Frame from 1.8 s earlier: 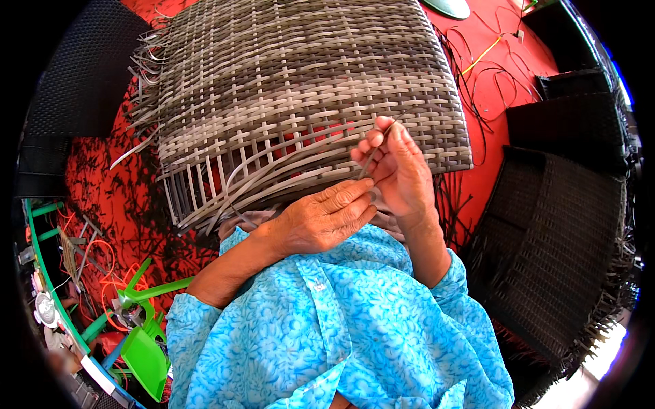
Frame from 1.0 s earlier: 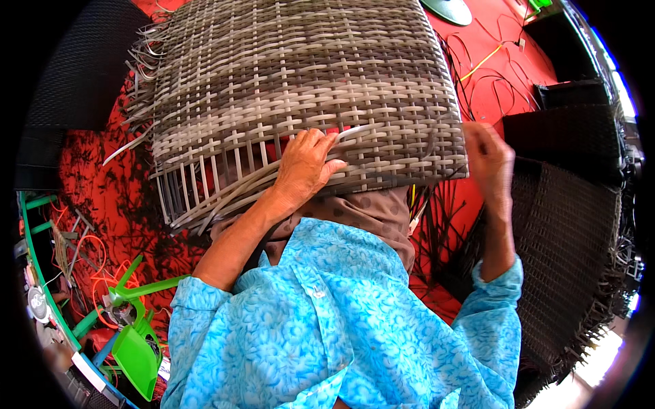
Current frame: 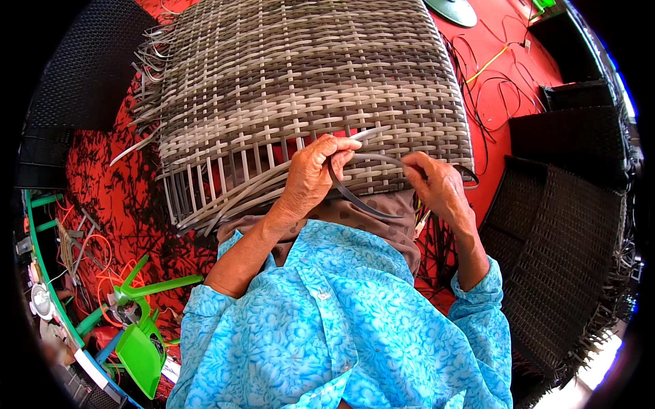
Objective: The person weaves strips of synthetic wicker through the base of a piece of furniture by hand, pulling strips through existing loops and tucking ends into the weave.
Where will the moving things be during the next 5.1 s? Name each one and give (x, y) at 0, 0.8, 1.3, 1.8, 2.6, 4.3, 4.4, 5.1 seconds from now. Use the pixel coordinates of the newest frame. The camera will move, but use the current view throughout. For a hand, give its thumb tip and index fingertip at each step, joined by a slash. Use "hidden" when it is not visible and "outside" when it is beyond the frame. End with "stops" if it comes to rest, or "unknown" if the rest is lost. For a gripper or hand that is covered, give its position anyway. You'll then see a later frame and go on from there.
grey-brown synthetic wicker strip: (374, 212) (377, 198) (381, 211) (377, 220) (371, 206) (346, 131) (346, 130) (391, 197)
left hand: (352, 154)/(357, 141) (355, 159)/(355, 130) (353, 153)/(364, 137) (360, 158)/(377, 142) (357, 135)/(353, 137) (333, 125)/(329, 131) (330, 125)/(326, 131) (323, 136)/(320, 140)
right hand: (407, 169)/(409, 159) (429, 126)/(429, 123) (407, 122)/(406, 118) (378, 128)/(378, 126) (381, 124)/(383, 124) (360, 151)/(370, 148) (361, 149)/(371, 147) (350, 127)/(360, 127)

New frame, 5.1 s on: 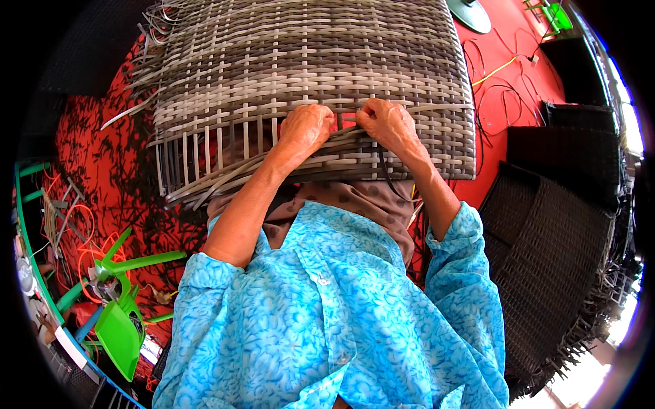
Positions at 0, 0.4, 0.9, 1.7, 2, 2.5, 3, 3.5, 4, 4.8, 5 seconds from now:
grey-brown synthetic wicker strip: (392, 186) (386, 180) (388, 175) (389, 168) (404, 112) (396, 118) (393, 119) (387, 125) (387, 128) (394, 127) (397, 127)
left hand: (329, 116)/(326, 120) (335, 119)/(327, 122) (320, 109)/(319, 115) (302, 119)/(306, 118) (304, 119)/(306, 119) (279, 112)/(280, 119) (274, 123)/(279, 126) (248, 117)/(251, 122) (269, 128)/(269, 131) (244, 132)/(248, 122) (246, 130)/(251, 120)
right hand: (358, 110)/(368, 113) (351, 110)/(357, 111) (345, 107)/(348, 99) (326, 115)/(335, 117) (313, 117)/(321, 113) (294, 115)/(295, 111) (288, 115)/(296, 117) (271, 114)/(272, 111) (283, 106)/(282, 102) (268, 122)/(279, 123) (266, 124)/(274, 122)

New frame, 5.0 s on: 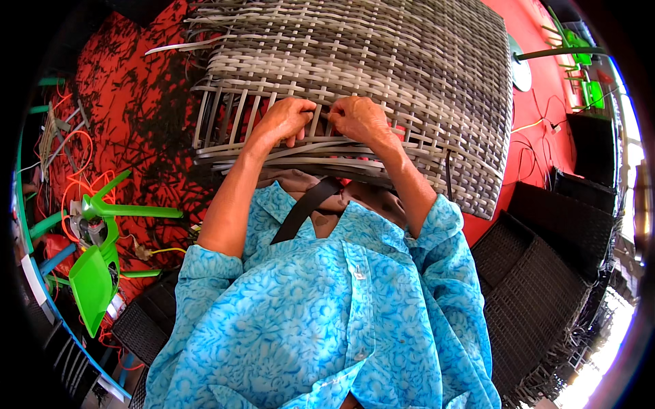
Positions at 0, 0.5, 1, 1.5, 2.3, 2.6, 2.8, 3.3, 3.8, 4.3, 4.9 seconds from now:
grey-brown synthetic wicker strip: (448, 160) (396, 131) (448, 171) (463, 174) (466, 166) (460, 161) (452, 158) (430, 147) (426, 145) stops
left hand: (309, 111)/(313, 103) (306, 107)/(301, 114) unknown
right hand: (331, 112)/(337, 114) (410, 157)/(431, 138) (451, 211)/(456, 206) (466, 229)/(472, 220) (505, 220)/(505, 216) (551, 218)/(563, 207) (492, 155)/(495, 140) (300, 105)/(300, 102) (312, 104)/(318, 110) (304, 101)/(310, 107) (304, 102)/(309, 106)

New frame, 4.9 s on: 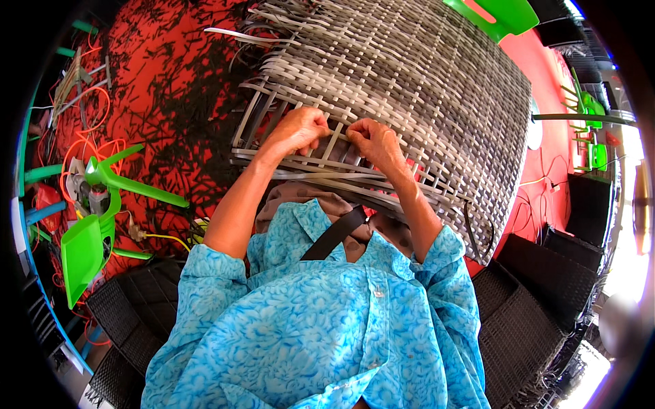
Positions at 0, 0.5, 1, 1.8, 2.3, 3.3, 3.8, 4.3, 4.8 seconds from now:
grey-brown synthetic wicker strip: (445, 191) (443, 193) (436, 190) (428, 183) (406, 165) (397, 160) (331, 126) (349, 139) (369, 145)
left hand: (326, 128)/(325, 129) (303, 106)/(304, 112) (306, 110)/(302, 118) (276, 109)/(284, 100) (249, 82)/(251, 89) (255, 96)/(257, 96) (170, 58)/(175, 63) (234, 77)/(233, 79) (234, 77)/(232, 80)
right hand: (350, 129)/(351, 133) (330, 119)/(332, 126) (319, 115)/(321, 115) (296, 108)/(302, 117) (293, 97)/(294, 88) (271, 99)/(275, 105) (342, 179)/(339, 170) (434, 227)/(429, 220) (471, 218)/(468, 216)

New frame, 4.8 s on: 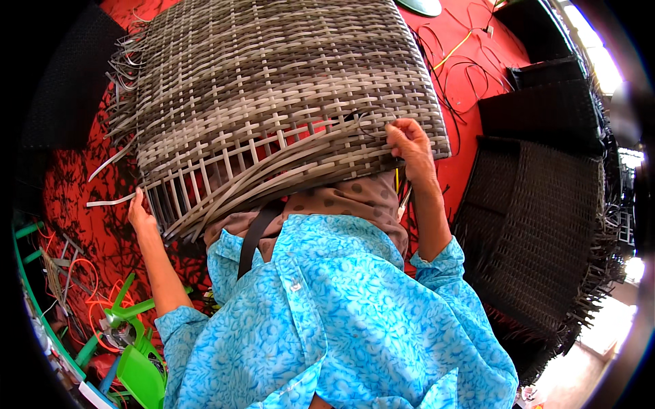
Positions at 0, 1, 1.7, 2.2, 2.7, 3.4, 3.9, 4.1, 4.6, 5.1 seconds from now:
grey-brown synthetic wicker strip: (246, 148) (227, 160) (217, 167) (204, 172) (201, 170) (190, 175) (180, 176) (180, 175) (175, 173) (199, 161)
left hand: (138, 184)/(138, 187) (113, 209)/(116, 208) (98, 222)/(100, 220) (78, 227)/(80, 224) (113, 184)/(107, 181) (257, 141)/(251, 137) (233, 172)/(212, 154) (211, 185)/(193, 176) (191, 183)/(164, 178) (204, 176)/(189, 161)
right hand: (387, 126)/(387, 126) (368, 97)/(371, 96) (366, 106)/(368, 103) (364, 115)/(362, 102) (357, 112)/(359, 101) (305, 126)/(306, 113) (311, 122)/(311, 114) (315, 121)/(315, 112) (316, 121)/(315, 113) (325, 144)/(320, 128)

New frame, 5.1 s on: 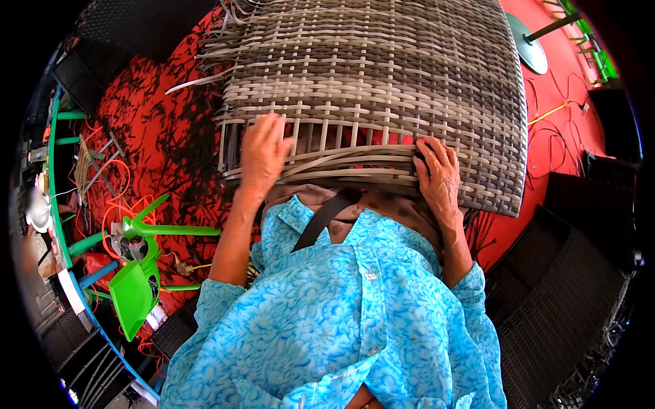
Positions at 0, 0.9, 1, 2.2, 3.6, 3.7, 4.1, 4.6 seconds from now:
grey-brown synthetic wicker strip: (292, 121) (267, 124) (268, 125) (288, 123) stops
grey-brown synthetic wicker strip: hidden hidden hidden hidden (409, 137) (432, 158) (464, 213) (461, 192)
left hand: (292, 137)/(283, 116) (326, 155)/(311, 124) (323, 152)/(308, 122) (394, 134)/(387, 130) (388, 182)/(410, 165) (412, 195)/(434, 182) (368, 141)/(375, 116) (413, 192)/(432, 176)
right hand: (419, 157)/(421, 141) (421, 157)/(421, 142) (421, 158)/(422, 143) (413, 175)/(415, 164) (435, 142)/(406, 124) (454, 147)/(432, 131) (579, 179)/(576, 164) (503, 165)/(499, 150)

